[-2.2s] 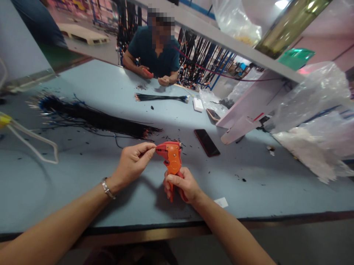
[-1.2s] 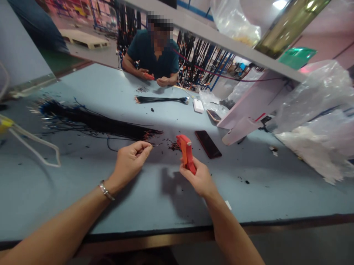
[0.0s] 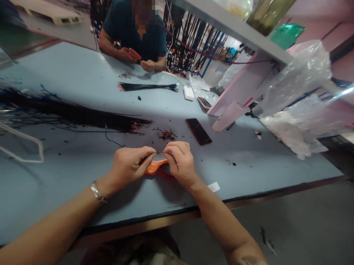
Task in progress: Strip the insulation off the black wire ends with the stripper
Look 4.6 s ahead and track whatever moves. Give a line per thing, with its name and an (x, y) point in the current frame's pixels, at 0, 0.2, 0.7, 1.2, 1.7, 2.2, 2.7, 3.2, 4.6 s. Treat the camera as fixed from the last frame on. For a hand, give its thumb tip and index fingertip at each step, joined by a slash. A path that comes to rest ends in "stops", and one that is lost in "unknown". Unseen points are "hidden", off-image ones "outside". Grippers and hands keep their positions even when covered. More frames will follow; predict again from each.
orange and red wire stripper: (155, 167) (155, 167) (151, 169) (161, 155) (164, 153) (160, 153) (156, 153) stops
single thin black wire: (106, 135) (96, 134) (92, 134) (86, 133) (86, 134) (93, 140) (98, 140) (98, 140) (92, 135)
left hand: (153, 154)/(153, 157) (142, 143)/(144, 146) (139, 140)/(140, 143) (131, 135)/(133, 136) (136, 139)/(136, 143) (143, 150)/(144, 154) (147, 154)/(148, 158) (148, 153)/(146, 160) (150, 156)/(147, 163)
right hand: (168, 151)/(164, 154) (179, 144)/(176, 147) (162, 170)/(159, 155) (167, 168)/(165, 157) (168, 173)/(158, 156) (162, 175)/(155, 157) (156, 171)/(154, 166) (154, 166)/(157, 167) (154, 166)/(153, 165)

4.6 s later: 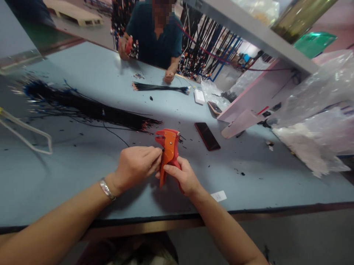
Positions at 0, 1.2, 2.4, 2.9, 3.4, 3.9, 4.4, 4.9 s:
orange and red wire stripper: (169, 153) (168, 152) (171, 158) (171, 153) (152, 175) (153, 172) (150, 172) (155, 169)
single thin black wire: (108, 130) (111, 134) (104, 131) (96, 133) (84, 135) (87, 136) (93, 133) (92, 133)
left hand: (159, 155)/(155, 162) (160, 154)/(157, 160) (146, 141)/(145, 141) (141, 136)/(141, 137) (138, 135)/(139, 138) (143, 142)/(145, 145) (148, 143)/(147, 146) (142, 138)/(145, 139)
right hand: (163, 166)/(161, 165) (160, 164)/(166, 169) (173, 162)/(169, 162) (171, 165)/(168, 152) (161, 182)/(153, 171) (151, 187)/(143, 190) (159, 170)/(151, 167) (184, 151)/(181, 150)

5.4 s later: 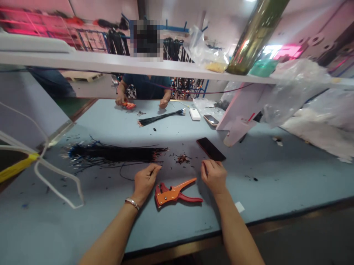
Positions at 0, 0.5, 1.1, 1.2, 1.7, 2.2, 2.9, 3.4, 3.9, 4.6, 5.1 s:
orange and red wire stripper: (174, 194) (175, 193) (174, 196) (173, 194) (207, 166) (207, 168) (179, 176) stops
single thin black wire: (120, 172) (120, 172) (120, 173) (121, 172) (122, 173) (127, 170) (124, 177) (128, 177) stops
left hand: (159, 167)/(160, 170) (153, 165)/(155, 170) (156, 163)/(158, 162) (156, 163)/(158, 162) (158, 164)/(158, 164) (162, 168)/(163, 167) (157, 164)/(157, 164) (160, 166)/(161, 166) (163, 168)/(163, 168) (163, 167)/(163, 167) (165, 168)/(165, 169)
right hand: (204, 164)/(201, 164) (183, 189)/(179, 184) (182, 209)/(174, 187) (182, 206)/(175, 188) (207, 176)/(196, 165) (201, 177)/(197, 164) (183, 190)/(170, 178) (188, 194)/(172, 184) (184, 195)/(174, 183) (186, 183)/(178, 184) (185, 189)/(177, 186)

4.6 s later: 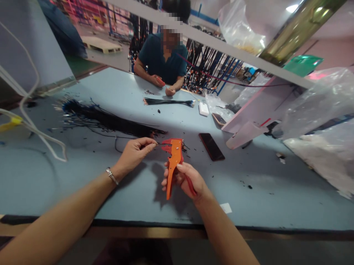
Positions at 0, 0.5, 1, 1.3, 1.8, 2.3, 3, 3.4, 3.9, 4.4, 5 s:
orange and red wire stripper: (175, 159) (174, 160) (174, 161) (173, 161) (174, 163) (174, 163) (173, 163) (173, 163) (173, 162) (194, 152) (178, 157)
right hand: (177, 166)/(168, 165) (174, 171)/(166, 168) (171, 173)/(167, 169) (169, 174)/(166, 169) (168, 174)/(169, 172) (168, 175)/(170, 175) (167, 175)/(169, 179) (165, 173)/(167, 178) (164, 171)/(170, 178) (185, 159)/(185, 159) (173, 169)/(169, 162)

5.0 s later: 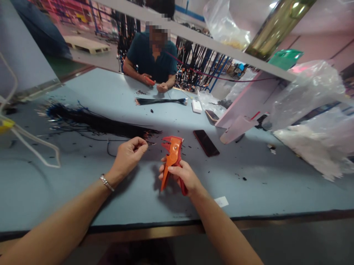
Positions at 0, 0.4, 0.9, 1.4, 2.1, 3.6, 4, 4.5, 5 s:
orange and red wire stripper: (173, 156) (173, 154) (163, 159) (161, 163) (176, 154) (162, 161) (163, 162) (163, 158) (161, 156)
single thin black wire: (108, 148) (113, 148) (120, 153) (122, 153) (116, 152) (121, 154) (124, 155) (123, 157) (119, 158)
left hand: (148, 146)/(146, 149) (152, 154)/(150, 157) (158, 153)/(154, 157) (157, 152)/(154, 152) (155, 153)/(154, 156) (154, 160)/(156, 160) (157, 162)/(158, 164) (161, 157)/(159, 159) (163, 154)/(160, 157)
right hand: (168, 168)/(164, 162) (166, 168)/(165, 160) (165, 171)/(163, 158) (169, 170)/(166, 154) (173, 163)/(167, 157) (167, 169)/(165, 156) (167, 165)/(167, 159) (169, 166)/(168, 161) (167, 164)/(168, 162)

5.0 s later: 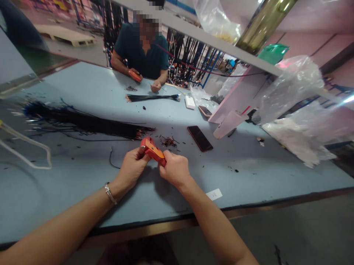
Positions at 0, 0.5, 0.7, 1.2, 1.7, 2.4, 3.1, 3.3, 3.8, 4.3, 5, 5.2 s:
orange and red wire stripper: (155, 154) (170, 144) (183, 144) (175, 149) (171, 150) (165, 155) (151, 180) stops
single thin black wire: (110, 158) (100, 162) (96, 162) (101, 150) (99, 149) (98, 149) (88, 152) (96, 149) (100, 148) (96, 149) (86, 160) (88, 160)
left hand: (157, 151)/(154, 155) (152, 151)/(152, 156) (148, 149)/(148, 152) (148, 149)/(149, 149) (145, 147)/(148, 148) (147, 151)/(149, 153) (138, 137)/(139, 139) (144, 142)/(145, 143) (144, 142)/(144, 144) (141, 141)/(142, 141) (133, 136)/(135, 137) (136, 138)/(137, 139)
right hand: (162, 162)/(163, 159) (166, 156)/(167, 155) (178, 152)/(170, 149) (168, 164)/(165, 152) (164, 171)/(160, 156) (162, 172)/(158, 158) (159, 191)/(152, 173) (155, 193)/(152, 175) (184, 149)/(179, 149) (181, 146)/(176, 142) (161, 143)/(157, 142) (172, 143)/(166, 140)

